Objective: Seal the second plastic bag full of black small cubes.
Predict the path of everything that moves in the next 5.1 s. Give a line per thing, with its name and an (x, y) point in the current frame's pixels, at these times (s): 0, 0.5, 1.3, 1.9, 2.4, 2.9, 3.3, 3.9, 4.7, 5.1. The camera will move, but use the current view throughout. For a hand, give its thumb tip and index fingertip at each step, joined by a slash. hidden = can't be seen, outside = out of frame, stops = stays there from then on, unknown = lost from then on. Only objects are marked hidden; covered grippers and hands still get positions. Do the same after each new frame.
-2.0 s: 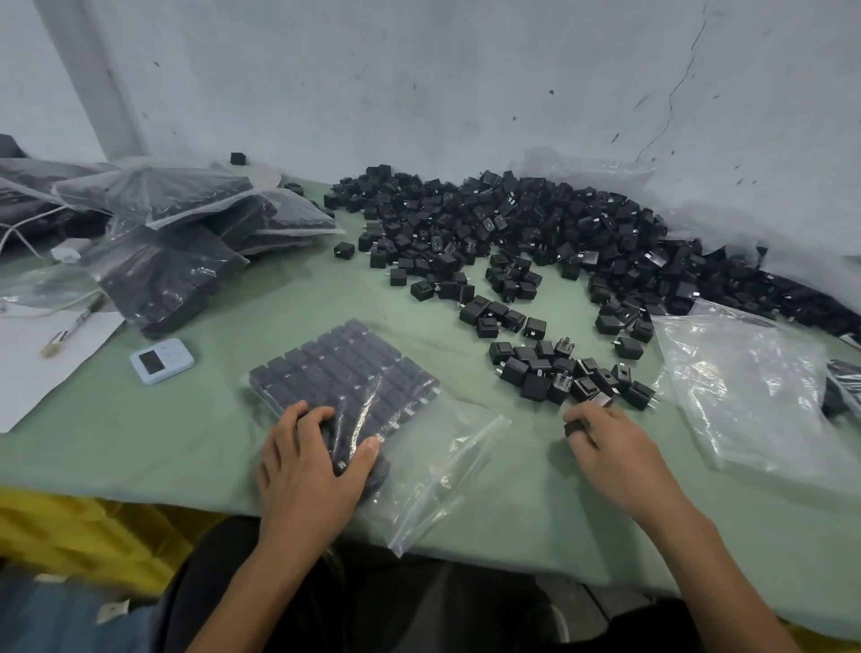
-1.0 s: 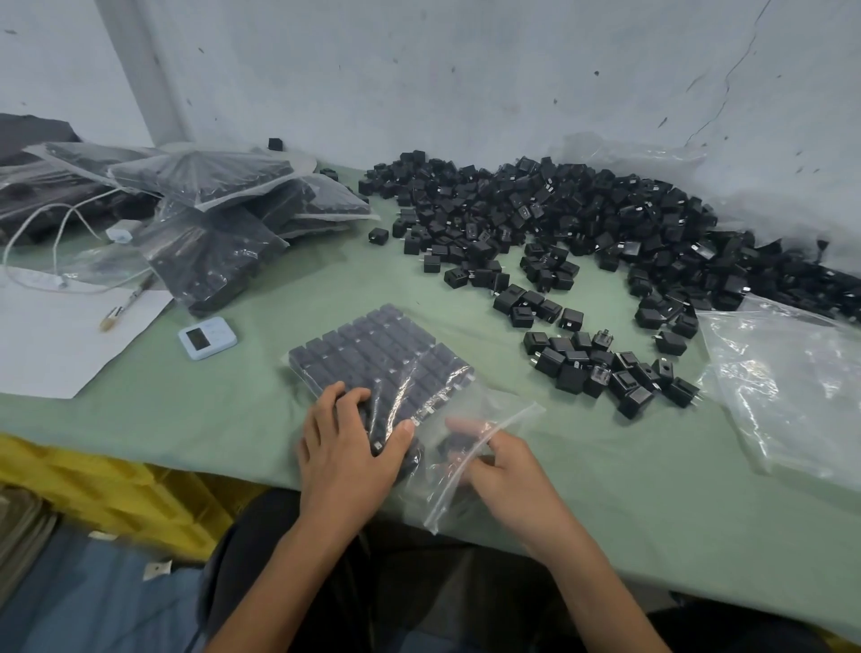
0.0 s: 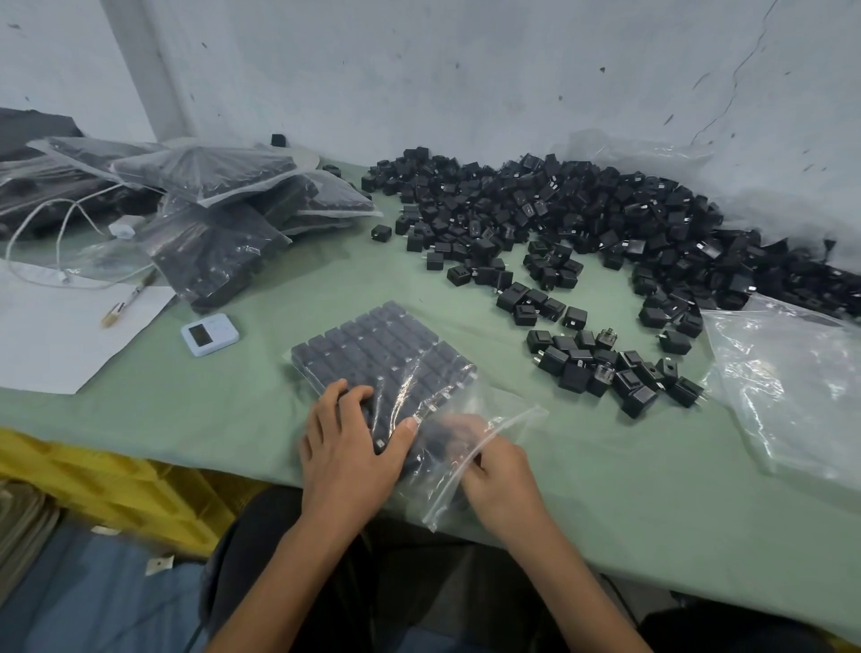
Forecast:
black cube plug adapter: (574, 377) (574, 377) (578, 375) (588, 451) (473, 429) (452, 421) hidden hidden hidden hidden
left hand: (409, 422)/(368, 389) (406, 415)/(369, 386) (425, 407)/(381, 367) (424, 408)/(380, 368) (424, 407)/(380, 366) (424, 407)/(380, 367) (434, 415)/(378, 366) (437, 405)/(391, 362) (441, 398)/(392, 362) (441, 398)/(392, 361)
right hand: (454, 450)/(431, 423) (446, 446)/(423, 440) (575, 365)/(586, 358) (577, 457)/(570, 432) (467, 432)/(468, 413) (443, 416)/(448, 417) (462, 429)/(440, 404) (443, 448)/(440, 405) (526, 463)/(500, 443) (529, 365)/(540, 344)

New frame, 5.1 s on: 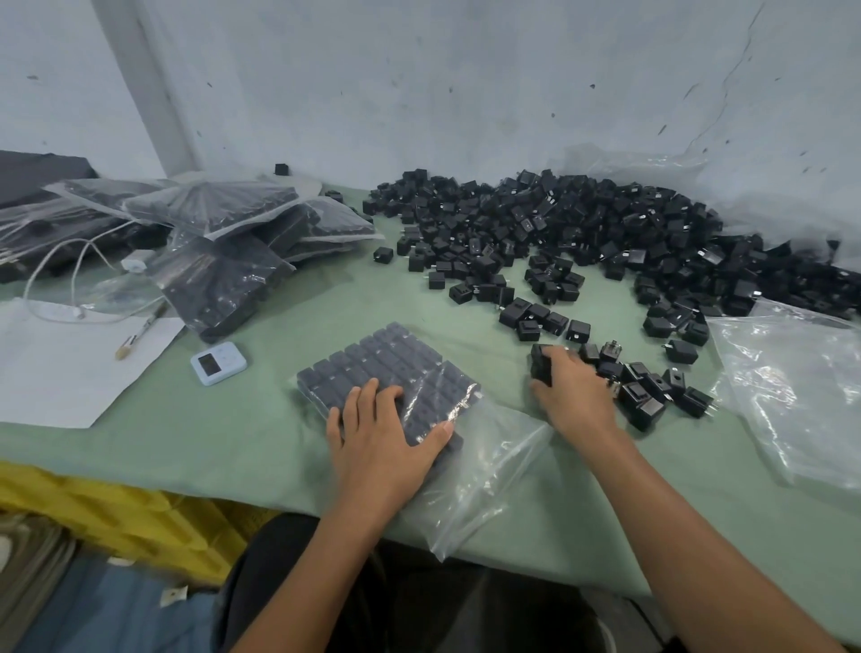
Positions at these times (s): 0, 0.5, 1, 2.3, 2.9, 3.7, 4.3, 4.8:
black cube plug adapter: (543, 369) (529, 512) (479, 439) hidden hidden hidden hidden hidden
black cube plug adapter: (607, 394) (607, 394) (607, 394) (607, 394) (633, 407) (492, 429) hidden hidden
left hand: (446, 419)/(397, 382) (445, 418)/(395, 382) (445, 419)/(394, 382) (458, 403)/(404, 368) stops
right hand: (534, 381)/(544, 359) (529, 546)/(515, 503) (475, 448)/(463, 415) (563, 454)/(545, 451) (638, 407)/(621, 391) (493, 439)/(501, 403) (484, 411)/(476, 391) (479, 412)/(472, 393)

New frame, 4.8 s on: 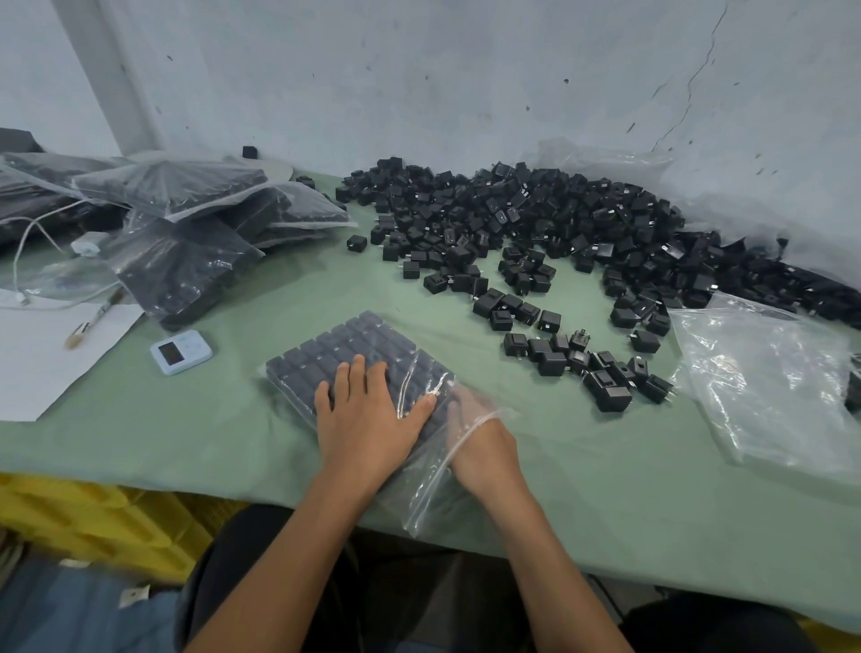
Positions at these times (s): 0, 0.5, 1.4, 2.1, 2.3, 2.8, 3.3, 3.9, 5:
black cube plug adapter: (613, 399) (613, 399) (613, 399) (620, 397) (623, 408) (483, 465) (482, 425) (474, 406) hidden
left hand: (430, 390)/(379, 356) (430, 390)/(378, 357) (434, 376)/(382, 361) (450, 381)/(383, 343) stops
right hand: (452, 399)/(446, 382) (451, 406)/(448, 392) (443, 427)/(443, 381) (594, 398)/(605, 379) (600, 411)/(611, 396) (480, 477)/(470, 452) (483, 428)/(482, 407) (503, 429)/(483, 391) (489, 434)/(498, 406)

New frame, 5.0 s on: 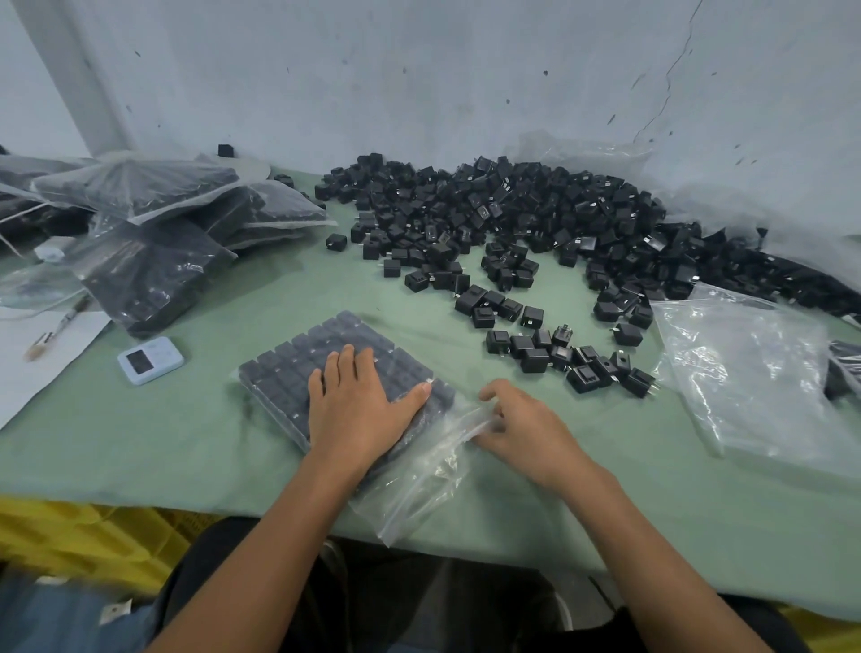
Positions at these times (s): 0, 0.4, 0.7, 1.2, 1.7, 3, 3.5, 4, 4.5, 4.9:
clear zip bag packed with rows of black cubes: (365, 412) (368, 413) (366, 416) (360, 419) (355, 419) (357, 418) (358, 422) (357, 427) (355, 428) (360, 423)
black cube plug adapter: (534, 359) (531, 361) (537, 364) (439, 498) (422, 502) (381, 497) (381, 508) (373, 519) hidden hidden
left hand: (427, 379)/(364, 344) (393, 372)/(376, 347) (428, 546)/(404, 514) (408, 515)/(400, 513) (400, 526)/(405, 511) (386, 539)/(396, 568) (392, 545)/(398, 572) (384, 554)/(390, 586) (358, 560)/(357, 494) (350, 597)/(369, 504)
right hand: (471, 434)/(480, 405) (533, 374)/(524, 348) (532, 368)/(541, 353) (442, 508)/(425, 478) (404, 516)/(370, 498) (378, 512)/(386, 498) (386, 500)/(389, 473) (386, 522)/(373, 487) (383, 518)/(363, 506) (450, 530)/(416, 516)

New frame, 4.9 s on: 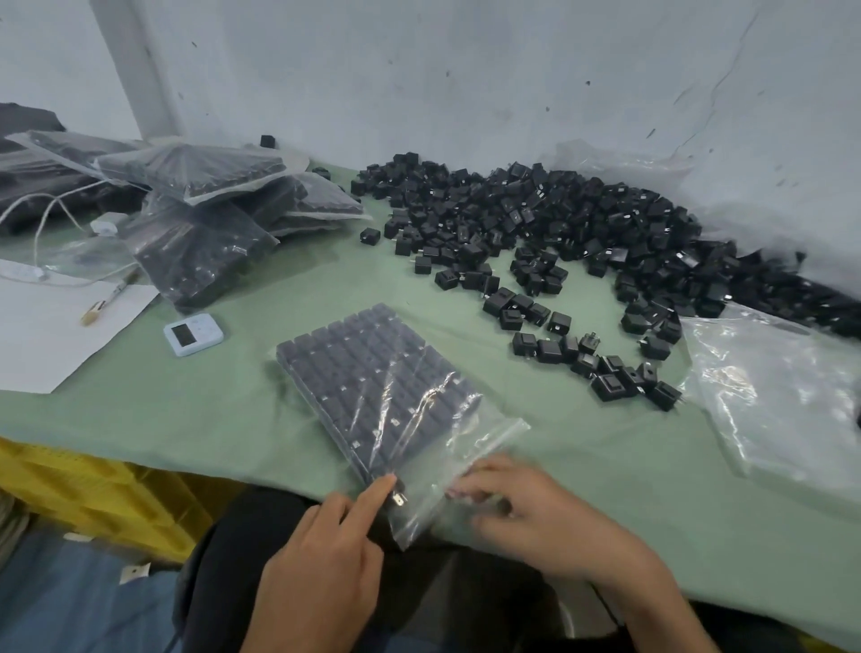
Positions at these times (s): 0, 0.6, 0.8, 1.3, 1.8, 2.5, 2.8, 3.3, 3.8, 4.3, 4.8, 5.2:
black cube plug adapter: (549, 350) (562, 354) (566, 355) (498, 517) (467, 489) (432, 484) (416, 481) (411, 480) hidden hidden hidden hidden
left hand: (371, 574)/(394, 487) (382, 523)/(397, 456) (382, 527)/(399, 463) (379, 536)/(395, 460) (377, 534)/(393, 459) (383, 538)/(390, 462) (387, 541)/(394, 465) (365, 544)/(400, 478) (363, 546)/(397, 477) (363, 552)/(397, 479) (365, 547)/(399, 477) (362, 563)/(399, 486)
right hand: (473, 519)/(441, 502) (549, 353)/(549, 334) (572, 362)/(568, 351) (483, 546)/(477, 511) (473, 486)/(466, 466) (419, 482)/(410, 466) (408, 512)/(410, 465) (427, 503)/(407, 474) (427, 507)/(417, 529) (441, 512)/(447, 472) (483, 478)/(476, 467) (600, 392)/(606, 380)

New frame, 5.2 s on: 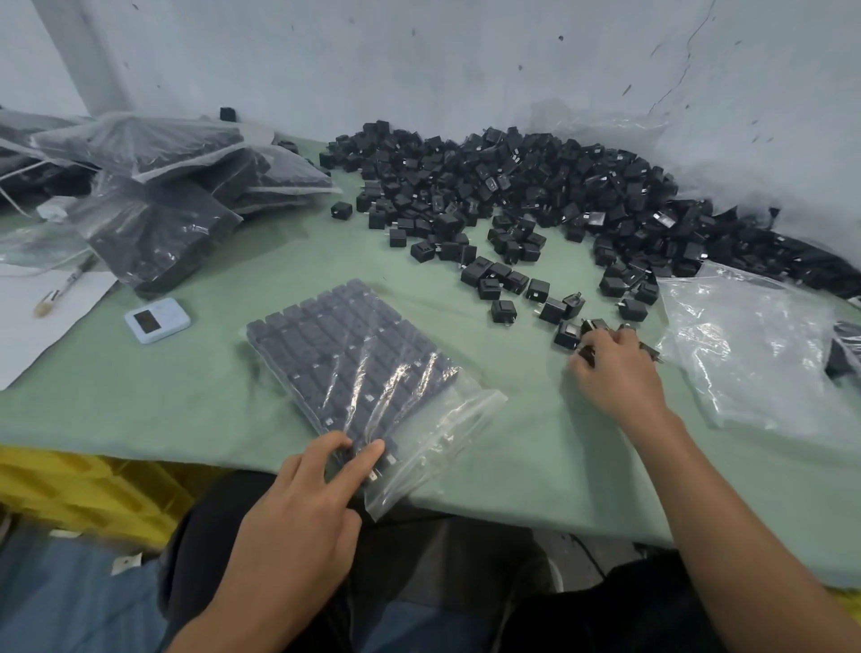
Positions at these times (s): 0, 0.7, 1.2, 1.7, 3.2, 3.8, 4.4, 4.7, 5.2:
black cube plug adapter: (591, 355) (455, 459) (441, 453) (420, 443) hidden hidden hidden hidden hidden
black cube plug adapter: (568, 335) (568, 335) (568, 335) (568, 335) (572, 331) (543, 395) (447, 434) (436, 437) hidden
left hand: (345, 538)/(378, 461) (348, 528)/(377, 454) (348, 523)/(377, 450) (349, 524)/(376, 451) (368, 465)/(385, 435) (367, 469)/(387, 436) (368, 481)/(392, 437) (368, 480)/(392, 438) (423, 457)/(407, 436)
right hand: (579, 356)/(585, 344) (437, 469)/(441, 463) (414, 457)/(437, 448) (408, 458)/(414, 415) (564, 336)/(570, 315) (524, 412)/(533, 385) (415, 444)/(437, 421) (437, 436)/(418, 422) (423, 433)/(419, 425)

